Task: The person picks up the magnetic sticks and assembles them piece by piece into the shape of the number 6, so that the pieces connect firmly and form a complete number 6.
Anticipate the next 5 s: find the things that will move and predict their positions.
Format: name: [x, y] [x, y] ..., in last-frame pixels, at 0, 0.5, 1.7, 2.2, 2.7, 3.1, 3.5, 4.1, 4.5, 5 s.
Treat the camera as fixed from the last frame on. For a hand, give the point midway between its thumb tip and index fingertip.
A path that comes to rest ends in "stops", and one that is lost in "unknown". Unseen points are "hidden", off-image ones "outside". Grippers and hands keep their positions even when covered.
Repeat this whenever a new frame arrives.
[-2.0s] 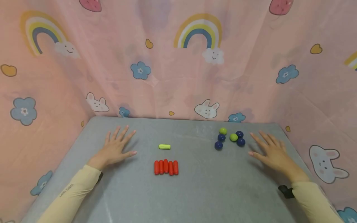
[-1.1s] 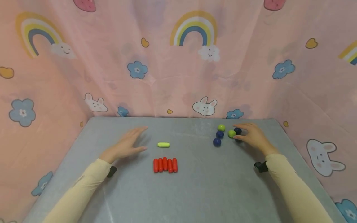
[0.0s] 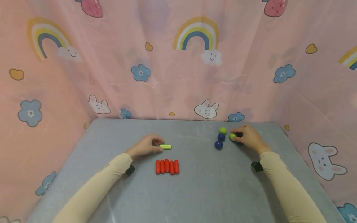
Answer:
lime green magnetic stick: [166, 147] [165, 147] [181, 146] [192, 148] [200, 152] [205, 155] [207, 156] stops
lime green magnetic ball: [233, 137] [233, 137] [232, 140] [229, 149] [223, 154] [220, 155] [219, 157] stops
left hand: [169, 146] [169, 147] [184, 146] [195, 149] [202, 152] [206, 154] [209, 155] stops
right hand: [236, 135] [236, 135] [236, 137] [233, 148] [228, 152] [225, 152] [224, 154] stops

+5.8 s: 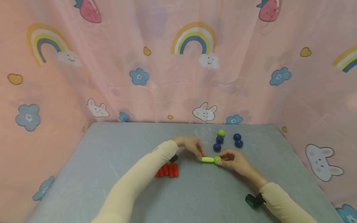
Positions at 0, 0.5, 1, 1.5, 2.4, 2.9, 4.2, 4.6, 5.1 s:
lime green magnetic ball: [221, 133] [221, 133] [221, 133] [221, 133] [221, 132] [221, 132] [213, 134] [206, 140] [197, 150]
left hand: [208, 157] [215, 135] [220, 129] [223, 129] [225, 130] [225, 130] [217, 133] [211, 139] [202, 149]

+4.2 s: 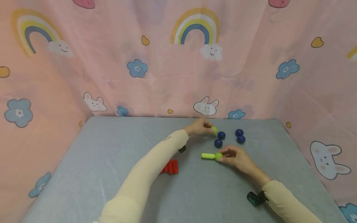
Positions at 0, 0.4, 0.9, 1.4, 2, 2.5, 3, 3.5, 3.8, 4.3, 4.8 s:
lime green magnetic ball: [214, 131] [207, 136] [198, 147] [195, 152] [196, 154] stops
left hand: [218, 129] [213, 135] [203, 145] [200, 152] [201, 154] [203, 155] [196, 151] [178, 151] [167, 156] [162, 161] [161, 165]

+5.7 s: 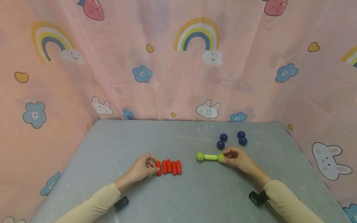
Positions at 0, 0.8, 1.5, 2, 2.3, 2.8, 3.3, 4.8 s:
red magnetic stick: [158, 168] [163, 165] [190, 167] [200, 169] stops
left hand: [164, 165] [169, 163] [195, 164] [205, 165] [205, 165] [203, 165] [204, 165] [205, 168]

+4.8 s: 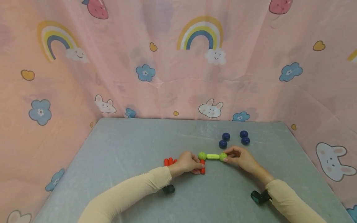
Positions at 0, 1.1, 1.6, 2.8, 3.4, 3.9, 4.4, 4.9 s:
dark blue magnetic ball: [223, 144] [223, 144] [222, 144] [223, 141] [217, 157] [208, 177] [205, 178] [204, 178]
right hand: [228, 155] [231, 142] [228, 142] [228, 140] [222, 155] [214, 173] [211, 175] [211, 173]

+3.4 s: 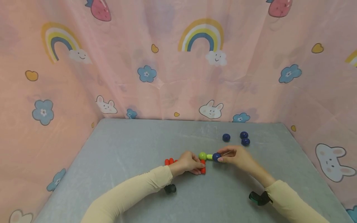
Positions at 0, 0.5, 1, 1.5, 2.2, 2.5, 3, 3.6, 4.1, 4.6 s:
dark blue magnetic ball: [217, 157] [209, 177] [205, 179] stops
left hand: [209, 167] [209, 166] [209, 166] [209, 166] [209, 166] [209, 166] [208, 165] [191, 149] [173, 158] [173, 162]
right hand: [222, 155] [214, 174] stops

